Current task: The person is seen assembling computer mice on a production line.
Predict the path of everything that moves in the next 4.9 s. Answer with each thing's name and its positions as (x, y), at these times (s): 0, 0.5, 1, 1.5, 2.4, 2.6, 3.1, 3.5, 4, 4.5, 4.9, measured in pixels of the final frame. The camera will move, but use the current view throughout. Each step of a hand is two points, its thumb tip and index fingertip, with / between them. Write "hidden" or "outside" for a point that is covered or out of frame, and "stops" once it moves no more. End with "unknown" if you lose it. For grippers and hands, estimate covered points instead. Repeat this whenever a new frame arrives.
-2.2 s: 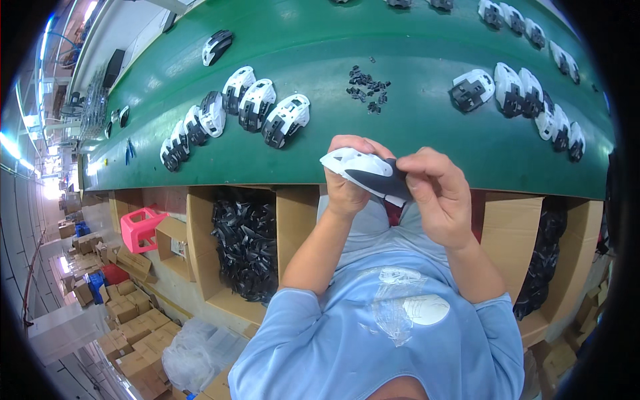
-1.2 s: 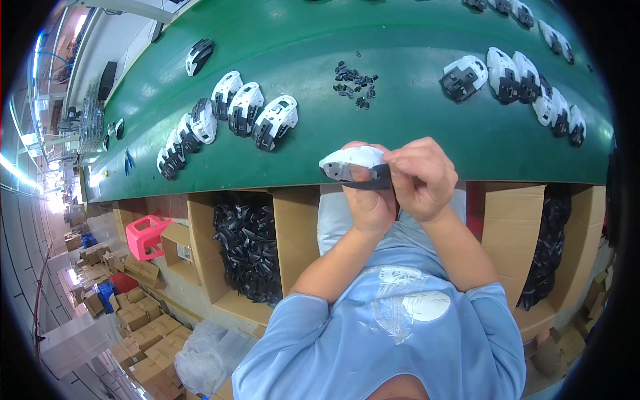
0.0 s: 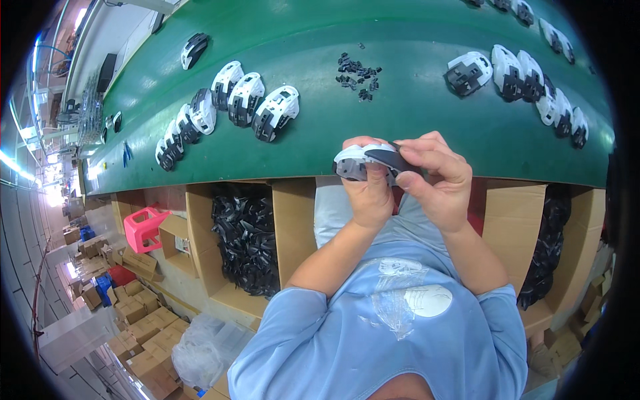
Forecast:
white and black mouse shell: (368, 163) (387, 165) (375, 160) (369, 157) (369, 188) (366, 192) (367, 171) (372, 146) (422, 156) (408, 165) (392, 186)
black mouse side panel: (392, 160) (396, 142) (377, 133) (364, 130) (369, 158) (371, 162) (371, 141) hidden hidden hidden hidden
left hand: (372, 164)/(373, 145) (362, 156)/(376, 126) (322, 152)/(350, 112) (310, 146)/(336, 118) (327, 192)/(342, 149) (335, 195)/(344, 153) (352, 164)/(345, 134) (378, 165)/(372, 158) (416, 203)/(393, 124) (405, 183)/(402, 139) (393, 195)/(399, 158)
right hand: (396, 184)/(401, 154) (398, 148)/(400, 129) (372, 196)/(392, 131) (370, 186)/(382, 128) (400, 165)/(391, 147) (383, 166)/(375, 151) (381, 152)/(381, 139) (427, 163)/(430, 131) (428, 199)/(429, 146) (408, 188)/(420, 133) (422, 216)/(420, 143)

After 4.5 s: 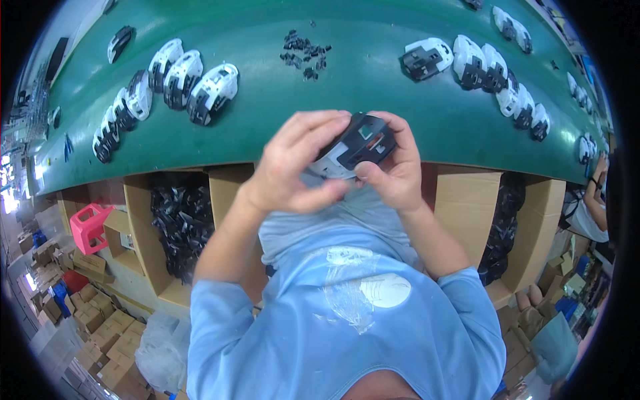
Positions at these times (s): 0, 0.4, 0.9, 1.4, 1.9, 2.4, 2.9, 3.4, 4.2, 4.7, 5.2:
white and black mouse shell: (353, 148) (336, 172) (346, 191) (343, 194) (167, 7) (145, 24) stops
white and black mouse shell: outside outside outside outside outside outside outside (512, 121) (500, 106) stops
white and black mouse shell: outside outside outside outside outside outside outside (504, 150) (503, 144) stops
white and black mouse shell: outside outside outside outside outside outside outside outside outside (351, 4) (340, 27)
white and black mouse shell: outside outside outside outside outside outside outside outside outside (373, 38) (407, 70)
left hand: (349, 167)/(347, 120) (337, 181)/(343, 141) (345, 219)/(347, 152) (341, 221)/(342, 157) outside/(164, 9) outside outside (475, 151)/(495, 122) outside (334, 47)/(323, 15) (395, 111)/(365, 58)
right hand: (353, 173)/(368, 114) (369, 203)/(368, 125) (358, 219)/(367, 147) (356, 213)/(358, 153) (385, 154)/(393, 122) (381, 153)/(388, 133) (368, 138)/(374, 123) (467, 172)/(483, 166) (503, 183)/(512, 177) (499, 200)/(500, 199) (510, 201)/(510, 202)

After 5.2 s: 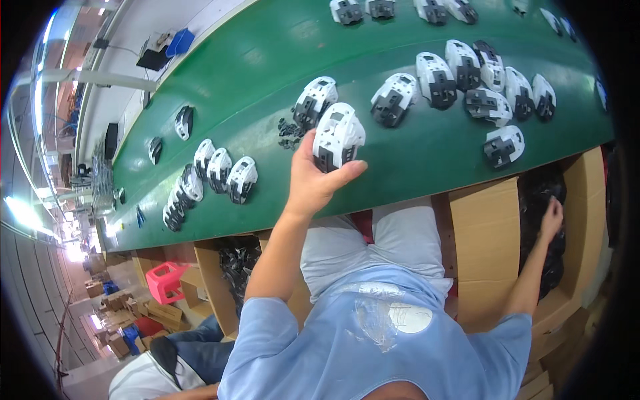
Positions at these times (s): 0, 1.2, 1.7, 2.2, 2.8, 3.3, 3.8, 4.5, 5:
white and black mouse shell: (338, 137) (332, 214) (322, 191) (308, 207) (316, 210) (313, 212) (302, 207) (291, 229) (316, 233)
black mouse side panel: hidden (355, 222) (354, 183) (342, 197) (344, 182) (339, 195) (313, 176) (299, 205) (320, 209)
left hand: (364, 164)/(334, 125) (330, 172)/(355, 178) (306, 193)/(325, 168) (322, 217)/(314, 184) (333, 218)/(326, 189) (327, 223)/(320, 189) (293, 203)/(307, 158) (285, 247)/(273, 198) (330, 250)/(308, 205)
right hand: (554, 195)/(555, 196) (367, 208)/(376, 194) (353, 193)/(355, 165) (342, 222)/(347, 173) (354, 209)/(344, 173) (345, 221)/(335, 184) (330, 205)/(326, 174) (320, 247)/(319, 198) (333, 254)/(331, 201)

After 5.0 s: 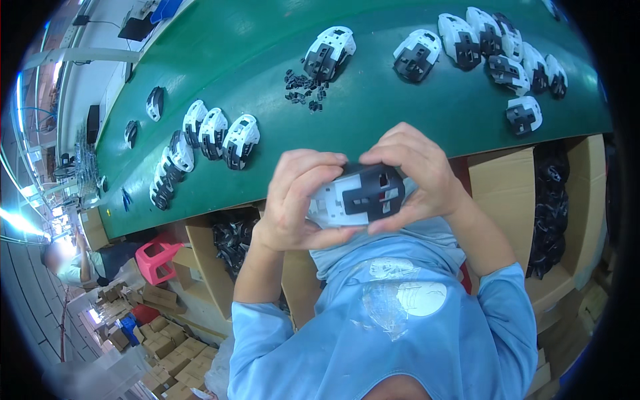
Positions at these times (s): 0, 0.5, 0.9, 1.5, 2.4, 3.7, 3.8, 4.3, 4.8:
white and black mouse shell: (355, 196) (353, 214) (355, 225) (354, 229) (391, 108) (381, 125) (374, 125) (372, 129) (383, 155)
black mouse side panel: (352, 168) (355, 186) (360, 200) hidden hidden hidden hidden hidden hidden
black mouse side panel: hidden hidden hidden hidden (241, 238) (423, 205) (423, 205) (387, 219) (350, 307)
left hand: (359, 217)/(339, 162) (355, 231)/(343, 182) (361, 250)/(345, 201) (357, 242)/(343, 203) (249, 226)/(247, 224) (375, 146)/(382, 100) (373, 144)/(375, 101) (376, 149)/(364, 104) (383, 172)/(367, 129)
right hand: (367, 222)/(368, 157) (364, 232)/(365, 179) (369, 238)/(370, 190) (370, 234)/(358, 196) (409, 120)/(409, 80) (427, 162)/(435, 161) (431, 189)/(440, 187) (406, 221)/(400, 213) (351, 318)/(341, 311)

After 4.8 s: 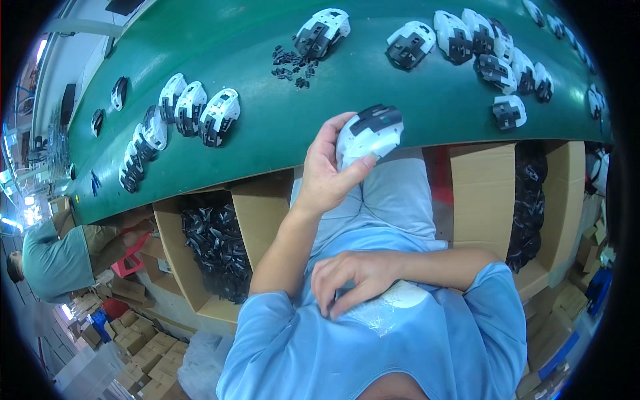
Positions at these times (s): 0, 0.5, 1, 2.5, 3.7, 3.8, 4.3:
white and black mouse shell: (369, 138) (349, 159) (318, 161) (323, 157) (284, 169) (295, 171) (295, 147)
black mouse side panel: (338, 296) (369, 143) (338, 180) (319, 127) (271, 135) (285, 135) (295, 118)
left hand: (369, 154)/(352, 112) (369, 188)/(345, 115) (335, 164)/(327, 136) (298, 149)/(303, 115) (231, 210)/(263, 120) (243, 227)/(277, 127) (252, 194)/(264, 99)
right hand: (335, 309)/(324, 302) (365, 131)/(374, 124) (362, 181)/(358, 143) (339, 142)/(336, 111) (328, 155)/(328, 128) (333, 149)/(334, 135) (340, 137)/(338, 116)

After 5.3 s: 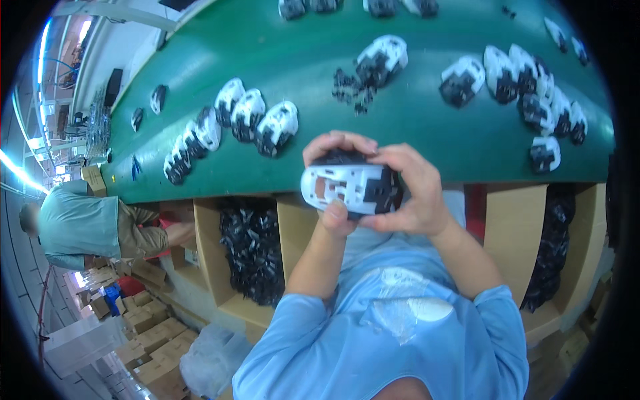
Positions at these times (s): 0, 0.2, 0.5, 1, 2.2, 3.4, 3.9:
white and black mouse shell: (350, 187) (351, 146) (270, 36) (258, 43) stops
black mouse side panel: (340, 158) (340, 119) hidden hidden hidden hidden hidden
white and black mouse shell: (293, 7) (293, 7) (293, 7) (276, 10) (404, 51) (482, 120) (482, 120)
white and black mouse shell: (325, 4) (325, 4) (325, 4) outside (413, 102) (471, 151) (471, 151)
white and black mouse shell: (381, 6) (381, 6) (381, 6) (381, 6) (381, 6) (381, 6) (431, 31)
white and black mouse shell: (422, 5) (422, 5) (422, 5) (422, 5) outside (589, 133) (591, 136)
left hand: (342, 204)/(338, 128) (331, 133)/(328, 91) (248, 23)/(257, 25) (333, 1)/outside (407, 125)/(413, 73) (408, 16)/outside (429, 39)/(411, 10)
right hand: (366, 213)/(378, 156) (366, 178)/(380, 119) (398, 165)/(399, 132) (447, 186)/(448, 175) outside (590, 139)/(600, 143) (591, 136)/(600, 141)

